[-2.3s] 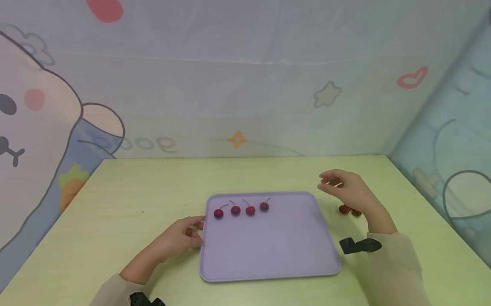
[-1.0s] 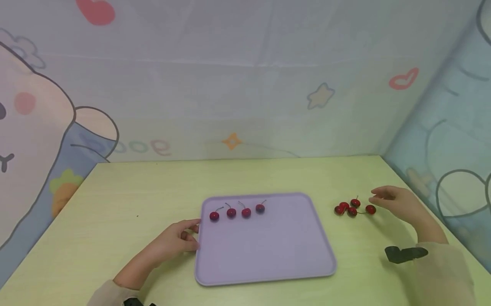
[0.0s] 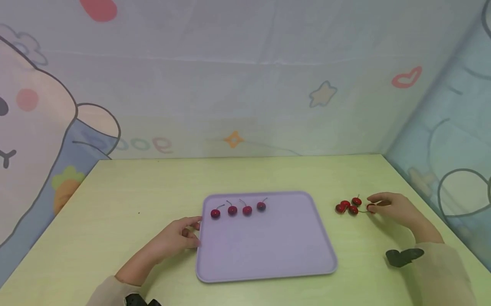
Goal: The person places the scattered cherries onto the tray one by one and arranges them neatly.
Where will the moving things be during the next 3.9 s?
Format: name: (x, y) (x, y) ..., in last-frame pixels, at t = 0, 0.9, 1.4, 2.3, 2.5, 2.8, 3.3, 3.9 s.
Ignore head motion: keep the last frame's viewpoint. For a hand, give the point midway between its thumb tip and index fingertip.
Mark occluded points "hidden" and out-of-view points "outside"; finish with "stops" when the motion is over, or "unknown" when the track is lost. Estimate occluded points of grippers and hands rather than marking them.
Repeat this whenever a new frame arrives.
red cherry: (371, 207) (374, 209) (377, 203) (356, 191) (350, 189) (340, 186) (322, 186) (302, 191)
right hand: (358, 201) (361, 206) (363, 200) (344, 188) (338, 187) (329, 186) (312, 185) (294, 190)

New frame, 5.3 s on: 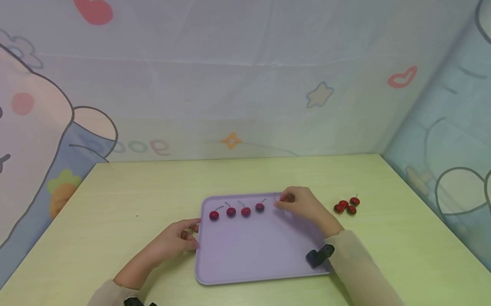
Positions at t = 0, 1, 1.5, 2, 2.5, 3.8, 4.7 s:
right hand: (274, 200) (273, 203) (272, 203) (276, 198) (295, 187) (339, 185) (345, 192)

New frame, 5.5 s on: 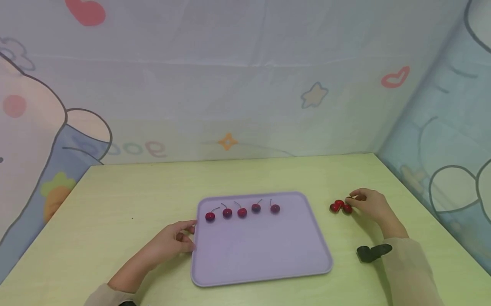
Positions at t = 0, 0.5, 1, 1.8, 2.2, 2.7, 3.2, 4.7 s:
red cherry: (351, 200) (350, 200) (350, 200) (351, 200) (350, 199) (348, 190) (336, 184) (300, 191)
right hand: (340, 195) (340, 196) (341, 196) (341, 196) (341, 195) (338, 186) (326, 182) (293, 190)

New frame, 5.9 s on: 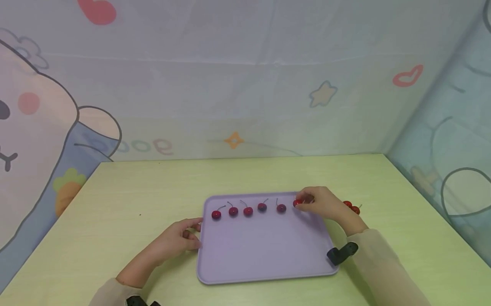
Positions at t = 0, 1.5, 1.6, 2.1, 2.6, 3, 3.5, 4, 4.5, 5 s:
right hand: (293, 202) (290, 204) (290, 204) (299, 194) (313, 188) (328, 189) (342, 195) (347, 201) (346, 204) (344, 207)

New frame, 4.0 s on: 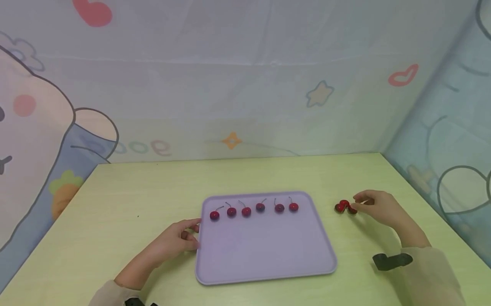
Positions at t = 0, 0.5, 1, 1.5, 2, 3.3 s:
red cherry: (352, 210) (352, 209) (352, 209) (352, 208) (352, 201) (305, 191)
right hand: (344, 200) (343, 203) (342, 206) (342, 205) (341, 198) (299, 191)

